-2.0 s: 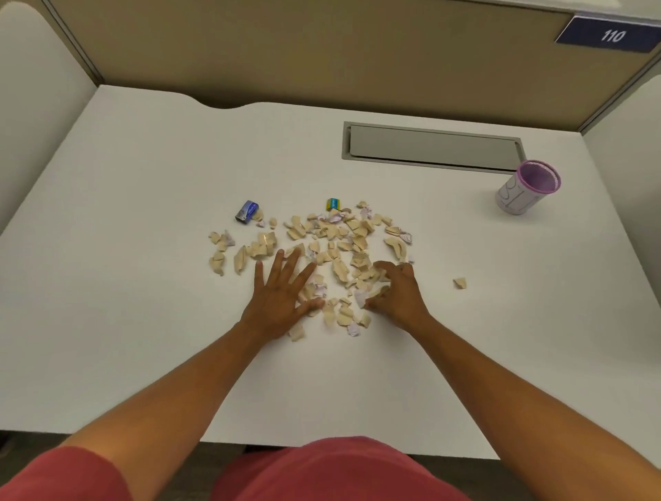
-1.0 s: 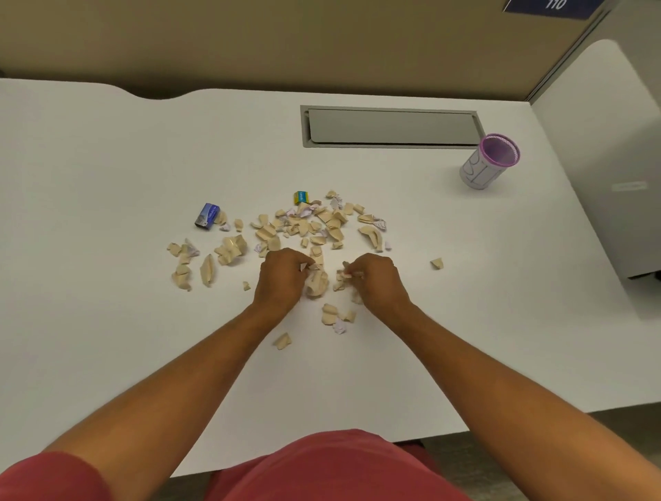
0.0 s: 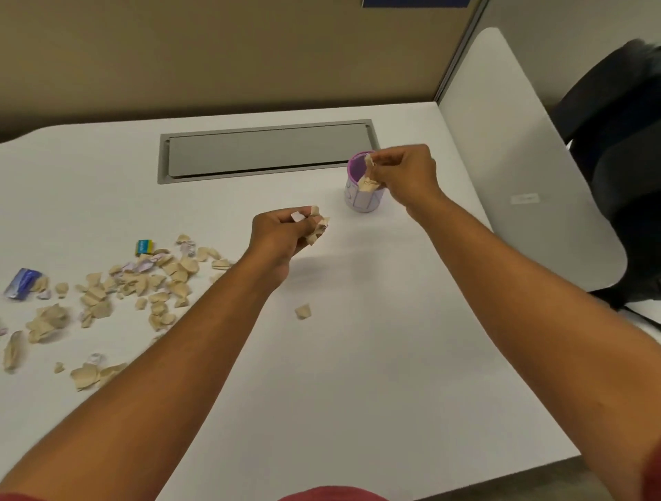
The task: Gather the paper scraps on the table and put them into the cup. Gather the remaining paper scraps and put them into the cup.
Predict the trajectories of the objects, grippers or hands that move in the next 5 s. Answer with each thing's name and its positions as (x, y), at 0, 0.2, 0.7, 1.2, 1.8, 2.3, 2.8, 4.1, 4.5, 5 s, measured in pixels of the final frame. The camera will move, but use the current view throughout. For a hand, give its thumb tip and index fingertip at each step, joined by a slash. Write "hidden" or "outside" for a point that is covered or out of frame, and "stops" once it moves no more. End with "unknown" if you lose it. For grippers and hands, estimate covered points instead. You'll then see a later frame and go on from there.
bunch of beige paper scraps: (314, 224) (327, 212) (323, 212) (337, 188) (375, 181) (374, 178) (365, 179) hidden hidden hidden
bunch of beige paper scraps: hidden hidden hidden hidden hidden hidden hidden (109, 358) (110, 341) (124, 351)
bunch of beige paper scraps: hidden hidden hidden hidden hidden hidden hidden (158, 314) (149, 334) (157, 343)
left hand: (317, 224)/(315, 216) (329, 208)/(326, 202) (327, 205)/(325, 199) (345, 184)/(342, 177) (376, 176)/(379, 159) (380, 168)/(382, 159) (245, 296)/(241, 279) (100, 338)/(84, 304) (118, 366)/(125, 326) (133, 384)/(123, 332)
right hand: (365, 169)/(371, 160) (361, 167)/(366, 152) (363, 177)/(363, 154) (398, 176)/(397, 178) (369, 254)/(374, 226) (370, 253)/(374, 229) (311, 316)/(312, 295) (157, 304)/(168, 270) (141, 345)/(150, 312) (157, 380)/(153, 311)

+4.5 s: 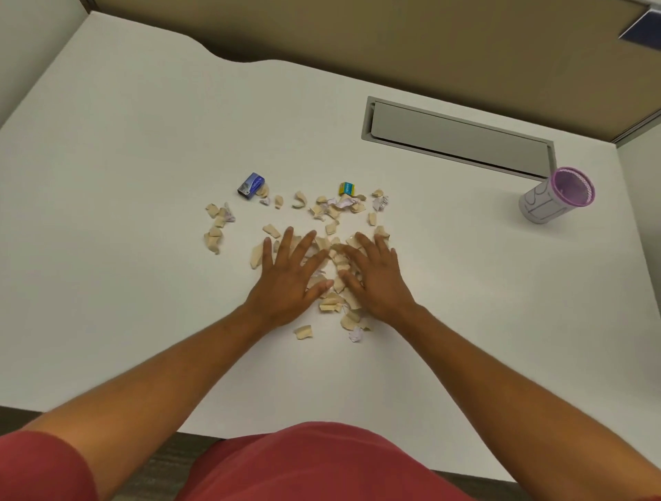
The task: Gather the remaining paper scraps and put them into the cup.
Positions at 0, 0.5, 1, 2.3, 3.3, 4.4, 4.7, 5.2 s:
bunch of beige paper scraps: (319, 258) (330, 270) (345, 259) (584, 192) hidden hidden hidden hidden
bunch of beige paper scraps: (346, 263) (354, 274) (373, 265) (625, 206) (566, 188) stops
small beige paper scrap: hidden hidden hidden hidden (533, 269) (533, 269) (526, 262) (569, 185)
left hand: (331, 281)/(325, 251) (333, 299)/(331, 254) (339, 270)/(343, 259) (590, 189)/(581, 182) (521, 246)/(510, 218) (512, 251)/(509, 219) stops
right hand: (344, 271)/(346, 246) (348, 304)/(356, 246) (373, 280)/(369, 279) (614, 207)/(613, 201) (563, 197)/(572, 175) (540, 258)/(535, 247) (534, 264)/(525, 264) (566, 189)/(565, 178)

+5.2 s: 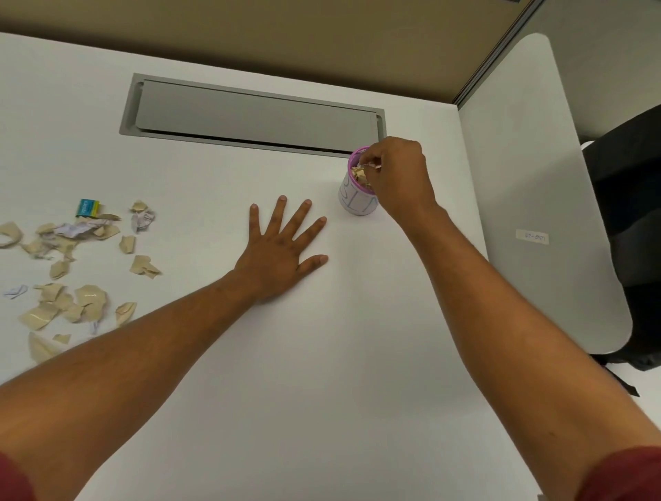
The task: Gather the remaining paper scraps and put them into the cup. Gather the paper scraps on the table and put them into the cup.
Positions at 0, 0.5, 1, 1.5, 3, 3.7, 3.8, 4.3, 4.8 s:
bunch of beige paper scraps: hidden hidden hidden hidden (6, 326) (46, 333) (48, 335) (121, 290) (343, 166)
bunch of beige and white paper scraps: hidden hidden hidden hidden (35, 330) (64, 333) (65, 331) (172, 293) (370, 193)
left hand: (322, 254)/(320, 214) (322, 255)/(320, 216) (143, 270)/(129, 240) (74, 303)/(76, 261) outside/(2, 308) (11, 345)/(42, 337) (16, 342)/(43, 335) (119, 297)/(126, 279) (347, 172)/(349, 160)
right hand: (361, 172)/(363, 158) (366, 169)/(366, 157) (238, 253)/(230, 236) (86, 285)/(88, 242) (27, 324)/(51, 288) (61, 341)/(60, 326) (66, 338)/(77, 336) (172, 299)/(172, 291) (369, 197)/(369, 189)

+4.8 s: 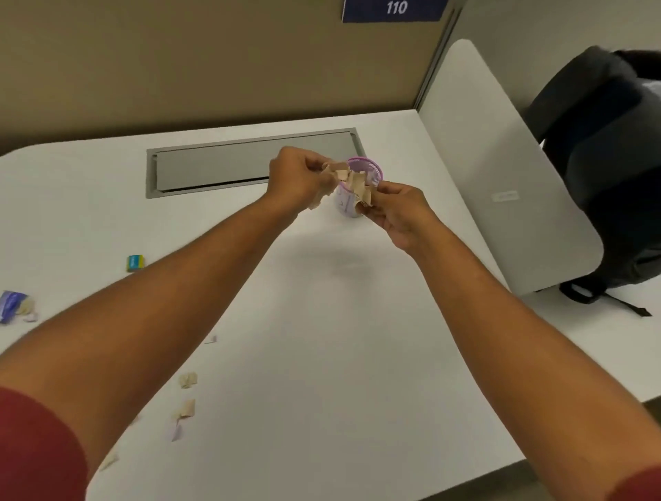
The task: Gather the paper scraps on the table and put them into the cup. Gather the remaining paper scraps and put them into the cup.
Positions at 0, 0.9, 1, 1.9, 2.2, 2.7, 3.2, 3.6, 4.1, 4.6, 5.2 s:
bunch of beige paper scraps: (333, 176) (362, 176) (362, 180) hidden hidden hidden hidden hidden hidden hidden hidden
bunch of beige and white paper scraps: (359, 190) (399, 191) (398, 191) (353, 181) (348, 182) (349, 182) (356, 180) stops
left hand: (337, 179)/(336, 170) (365, 169)/(371, 158) (359, 168)/(364, 165) (335, 255)/(315, 225) (342, 268)/(315, 223) (342, 268)/(314, 223) (341, 269)/(315, 224) (247, 296)/(237, 273) (136, 386)/(138, 353) (43, 328)/(34, 302) (87, 445)/(67, 383)
right hand: (360, 194)/(357, 189) (400, 194)/(395, 194) (399, 195)/(393, 195) (358, 176)/(357, 171) (353, 193)/(354, 171) (359, 192)/(350, 180) (364, 173)/(356, 163) (297, 242)/(289, 240) (166, 387)/(154, 350) (98, 334)/(101, 294) (150, 418)/(162, 340)

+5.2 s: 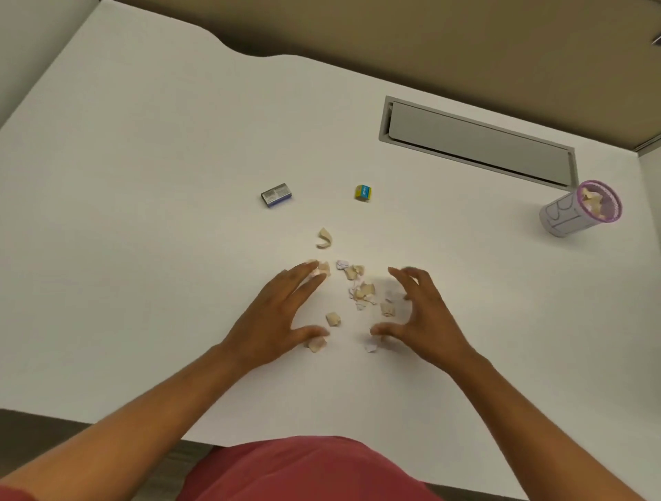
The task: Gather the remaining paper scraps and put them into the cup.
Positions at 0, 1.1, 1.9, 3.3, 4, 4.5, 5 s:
bunch of beige paper scraps: hidden (339, 281) (337, 296) (428, 264) (624, 195) (607, 201) hidden
bunch of beige and white paper scraps: (362, 288) (357, 278) (355, 292) (470, 281) (655, 205) (642, 198) (602, 202)
left hand: (326, 325)/(320, 270) (346, 318)/(327, 268) (330, 310)/(332, 263) (433, 270)/(428, 266) (628, 202)/(617, 194) (614, 188)/(616, 179) (530, 263)/(511, 236)
right hand: (371, 328)/(391, 269) (354, 298)/(379, 268) (359, 306)/(375, 265) (468, 285)/(462, 280) (650, 208)/(645, 201) (633, 199)/(634, 194) (613, 205)/(610, 189)

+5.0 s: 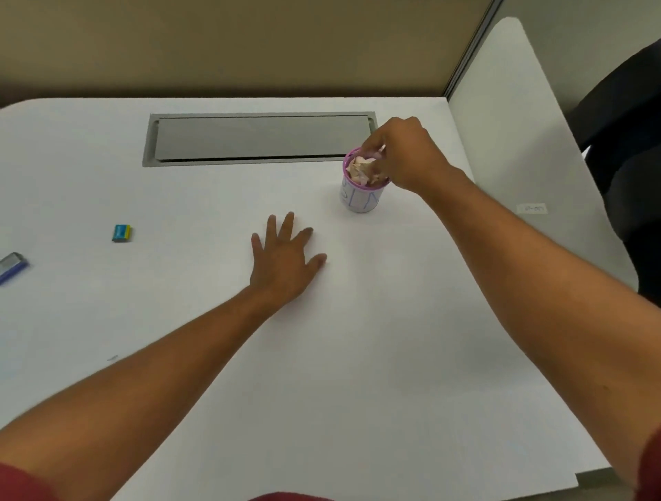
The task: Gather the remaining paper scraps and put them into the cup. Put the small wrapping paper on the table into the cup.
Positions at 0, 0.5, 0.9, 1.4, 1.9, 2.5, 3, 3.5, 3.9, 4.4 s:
tiny beige and white paper scraps: (153, 349) (153, 349) (153, 349) (153, 349) (146, 354) (120, 329) (217, 292) (368, 165) (369, 165) hidden
left hand: (322, 254)/(307, 228) (334, 284)/(308, 237) (315, 281)/(295, 241) (115, 369)/(114, 348) (94, 359)/(103, 343) (107, 333)/(106, 327) (200, 294)/(203, 289) (295, 303)/(289, 261) (294, 302)/(288, 260) (233, 296)/(233, 266)
right hand: (372, 170)/(367, 153) (356, 185)/(360, 163) (369, 166)/(365, 158) (203, 335)/(195, 327) (139, 359)/(127, 336) (101, 334)/(109, 326) (208, 290)/(221, 274) (363, 169)/(370, 151) (367, 167)/(365, 157) (284, 172)/(277, 167)

